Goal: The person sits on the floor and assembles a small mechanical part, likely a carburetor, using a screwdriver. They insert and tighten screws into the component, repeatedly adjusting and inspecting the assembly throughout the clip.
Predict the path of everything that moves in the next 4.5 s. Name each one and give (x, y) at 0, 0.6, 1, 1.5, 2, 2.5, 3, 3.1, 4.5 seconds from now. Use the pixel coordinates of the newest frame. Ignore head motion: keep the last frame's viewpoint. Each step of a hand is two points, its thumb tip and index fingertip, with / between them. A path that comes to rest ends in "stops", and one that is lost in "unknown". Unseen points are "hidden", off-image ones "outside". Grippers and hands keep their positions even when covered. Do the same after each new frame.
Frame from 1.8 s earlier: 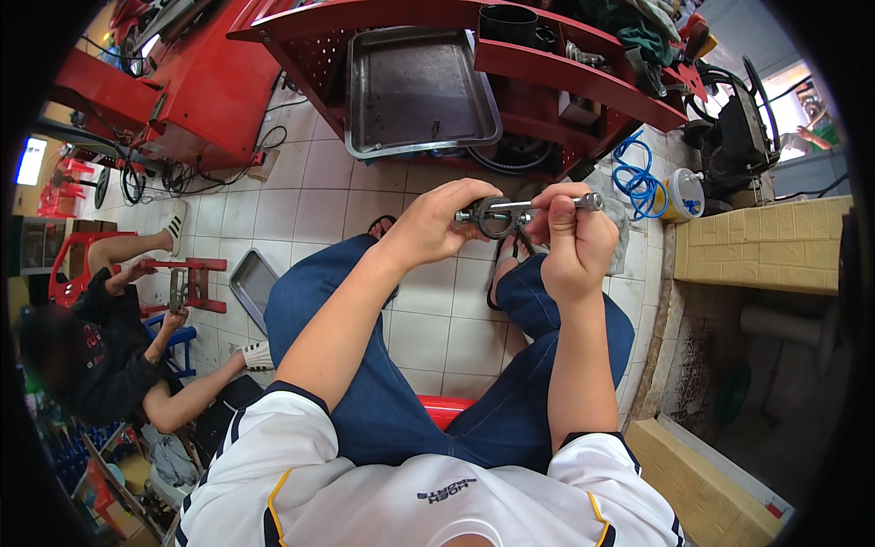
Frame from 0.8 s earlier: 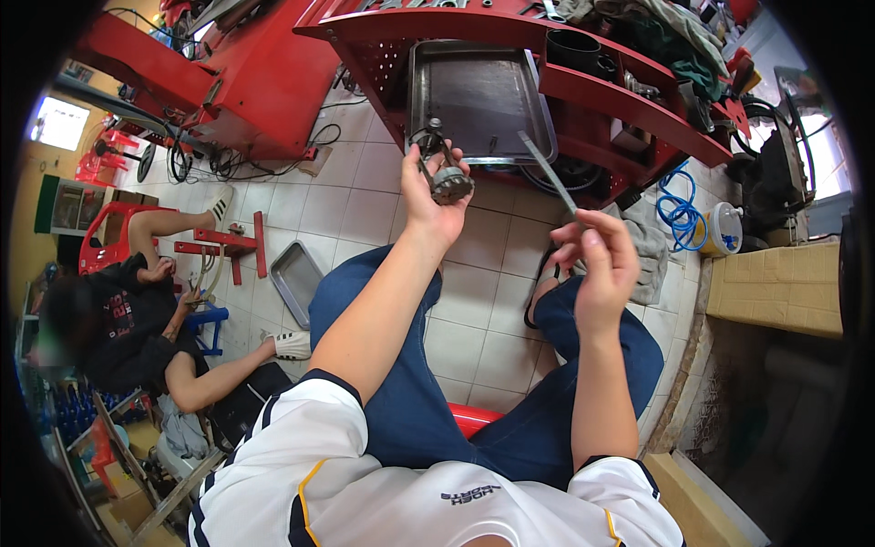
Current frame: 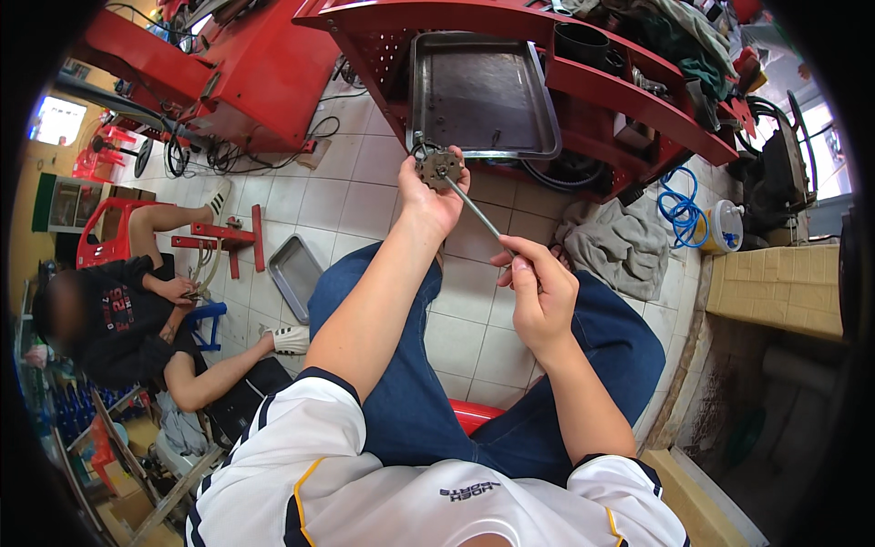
metal ring puller frame: (435, 163) (439, 163) (439, 162) (439, 148) (431, 144) (416, 141) (426, 144) (431, 145) (453, 157)
long steel bolt: (481, 217) (486, 217) (487, 217) (482, 219) (483, 212) (494, 216) (479, 224) (482, 226) (482, 244)
left hand: (413, 158)/(442, 148) (413, 152)/(444, 147) (408, 146)/(444, 141) (408, 133)/(451, 130) (397, 129)/(441, 123) (379, 130)/(425, 113) (394, 127)/(440, 117) (397, 126)/(444, 117) (421, 130)/(472, 127)
right hand: (519, 259)/(505, 238) (520, 255)/(507, 234) (519, 254)/(506, 233) (505, 269)/(496, 246) (519, 252)/(501, 234) (514, 235)/(511, 230) (498, 245)/(494, 241) (497, 244)/(494, 240) (490, 246)/(487, 250)

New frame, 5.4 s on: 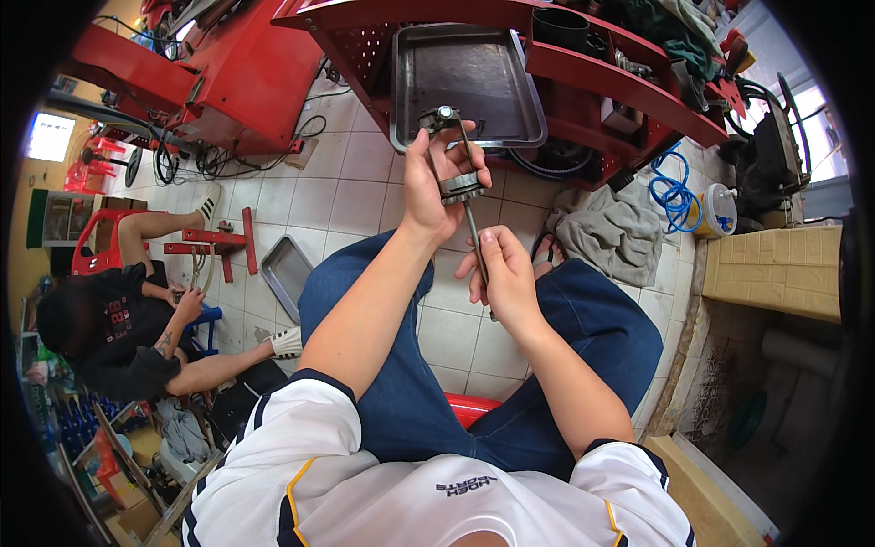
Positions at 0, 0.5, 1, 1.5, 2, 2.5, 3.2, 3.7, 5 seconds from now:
metal ring puller frame: (450, 157) (458, 162) (461, 164) (465, 166) (467, 168) (467, 168) (426, 142) (382, 147) (378, 139)
long steel bolt: (479, 252) (479, 253) (481, 255) (483, 257) (483, 258) (483, 259) (462, 225) (456, 196) (450, 207)
right hand: (479, 233)/(472, 243) (478, 233)/(470, 241) (484, 230)/(471, 240) (483, 229)/(473, 237) (480, 232)/(474, 237) (480, 230)/(470, 236) (465, 243)/(458, 241) (488, 236)/(500, 215) (503, 223)/(489, 266)

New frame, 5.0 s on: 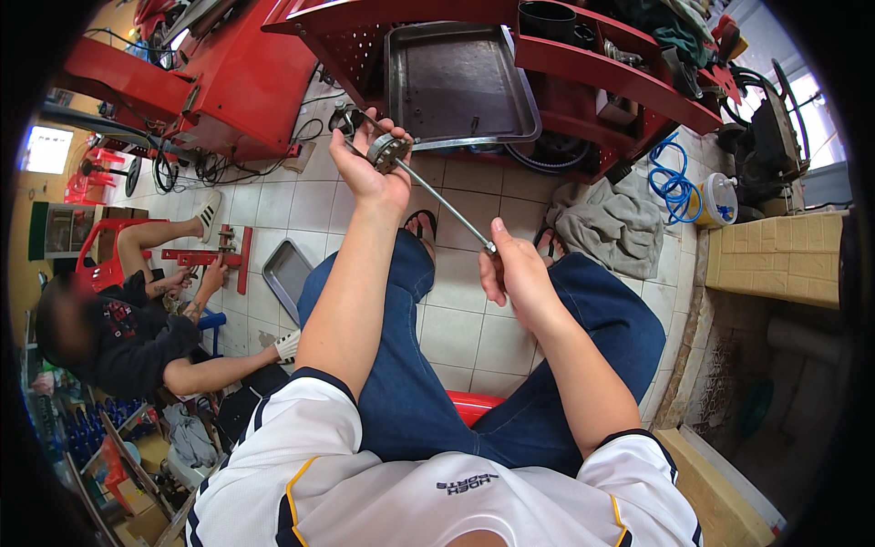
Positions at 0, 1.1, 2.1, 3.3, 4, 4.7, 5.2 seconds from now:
metal ring puller frame: (372, 139) (472, 189) (470, 184) (470, 185) (468, 183) (463, 176) (468, 172)
long steel bolt: (446, 205) (493, 244) (485, 241) (485, 252) (484, 256) (485, 240) (489, 264)
left hand: (338, 132)/(376, 113) (459, 201)/(487, 150) (457, 189)/(483, 149) (457, 188)/(482, 150) (456, 186)/(481, 148) (433, 150)/(476, 140) (450, 146)/(478, 162)
right hand: (499, 219)/(487, 263) (484, 242)/(493, 234) (477, 237)/(490, 209) (483, 237)/(494, 198) (479, 241)/(489, 207) (482, 234)/(491, 202) (476, 236)/(502, 210)

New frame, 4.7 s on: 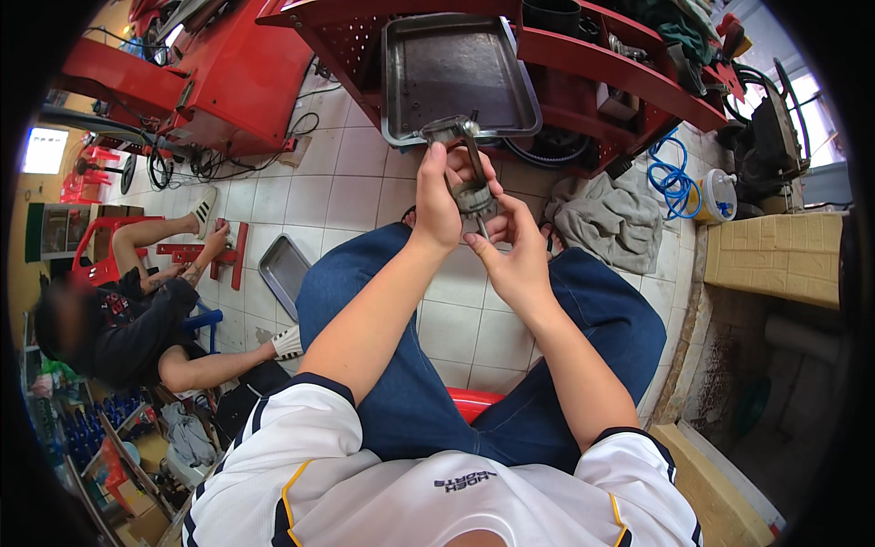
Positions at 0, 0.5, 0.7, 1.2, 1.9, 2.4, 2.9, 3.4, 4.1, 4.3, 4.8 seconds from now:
metal ring puller frame: (463, 170) (468, 165) (470, 164) (467, 157) (469, 149) (477, 169) (412, 151) (428, 152) (457, 165) stops
long steel bolt: (485, 235) (490, 259) (493, 258) (495, 255) (494, 230) (497, 207) (500, 184) (518, 187) (489, 221) (491, 238) (486, 225)
left hand: (434, 143)/(477, 133) (449, 139)/(478, 155) (450, 137)/(477, 153) (443, 134)/(476, 142) (437, 127)/(476, 130) (476, 200)/(472, 121) (369, 141)/(410, 128) (389, 133)/(428, 126) (397, 132)/(471, 133) (392, 127)/(470, 133) (400, 131)/(480, 136)
right hand: (483, 229)/(492, 196) (477, 231)/(503, 205) (479, 234)/(509, 203) (488, 226)/(489, 213) (494, 220)/(499, 207) (479, 224)/(502, 184) (526, 208)/(537, 197) (581, 180)/(568, 218) (487, 225)/(498, 204) (482, 226)/(494, 198) (485, 228)/(500, 191)

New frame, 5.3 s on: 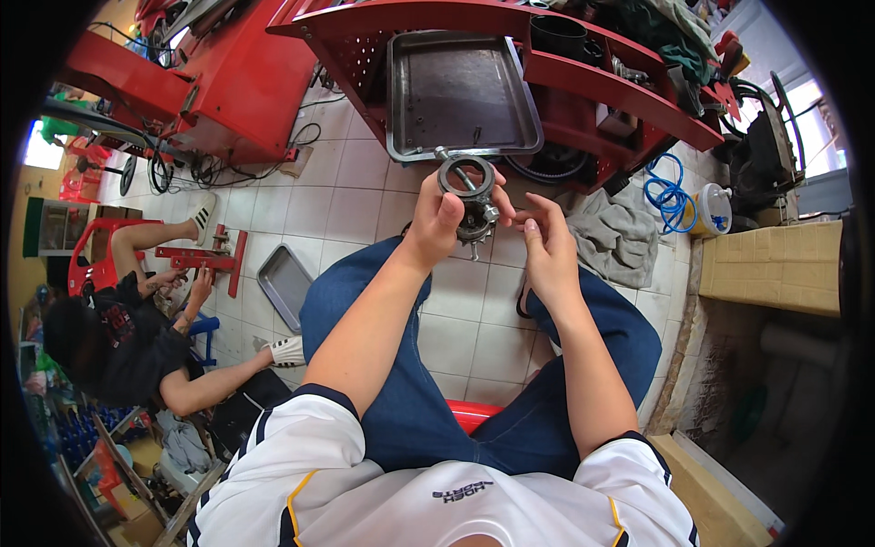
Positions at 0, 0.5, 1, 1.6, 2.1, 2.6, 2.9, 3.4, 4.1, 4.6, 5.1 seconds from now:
metal ring puller frame: (470, 193) (454, 189) (453, 179) (480, 187) (512, 221) (511, 221) (511, 222) (508, 222) stops
long steel bolt: (474, 250) (492, 272) (483, 287) (490, 283) (497, 312) (496, 318) (494, 320) (493, 322) (469, 320) stops
small screw: (477, 135) (477, 135) (505, 153) (540, 178) (539, 193) (535, 194) stops
left hand: (447, 206)/(500, 181) (395, 149)/(478, 164) (410, 138)/(468, 152) (450, 137)/(501, 177) (496, 171)/(530, 215) (491, 168)/(537, 215) (491, 166)/(536, 217) (487, 166)/(531, 216) stops
right hand: (528, 222)/(529, 198) (543, 195)/(541, 185) (470, 131)/(479, 122) (554, 172)/(551, 169) (547, 192)/(544, 189) (545, 193)/(538, 190) (548, 191)/(542, 185) (541, 192)/(535, 190) (536, 201)/(536, 197) (545, 195)/(541, 188) (538, 197)/(535, 191)

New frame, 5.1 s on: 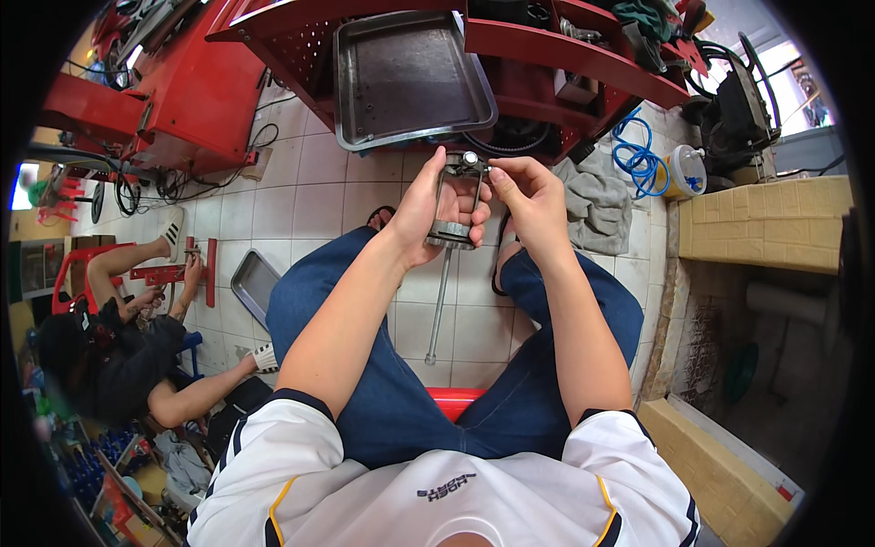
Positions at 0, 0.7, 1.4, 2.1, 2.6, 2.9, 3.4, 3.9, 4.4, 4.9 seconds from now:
metal ring puller frame: (458, 202) (465, 205) (480, 192) (472, 195) (468, 195) (468, 194) (463, 185) (457, 195) (457, 199) (468, 210)
long steel bolt: (439, 306) (441, 287) hidden hidden hidden hidden hidden hidden hidden (412, 159)
small screw: (488, 170) (495, 171) (493, 159) (472, 156) (467, 155) (466, 155) (454, 147) (431, 166) (425, 172) (445, 188)
left hand: (439, 145)/(485, 195) (451, 154)/(500, 193) (494, 224)/(492, 172) (493, 238)/(472, 158) (490, 237)/(469, 158) (492, 238)/(469, 157) (495, 223)/(456, 151) (506, 216)/(437, 165) (505, 216)/(435, 169) (509, 226)/(460, 182)
right hand: (494, 172)/(491, 165) (503, 169)/(499, 163) (524, 162)/(510, 152) (511, 181)/(500, 196) (507, 190)/(497, 186) (511, 184)/(502, 176) (505, 198)/(507, 188) (444, 236)/(401, 228) (453, 242)/(422, 236) (444, 240)/(437, 252)

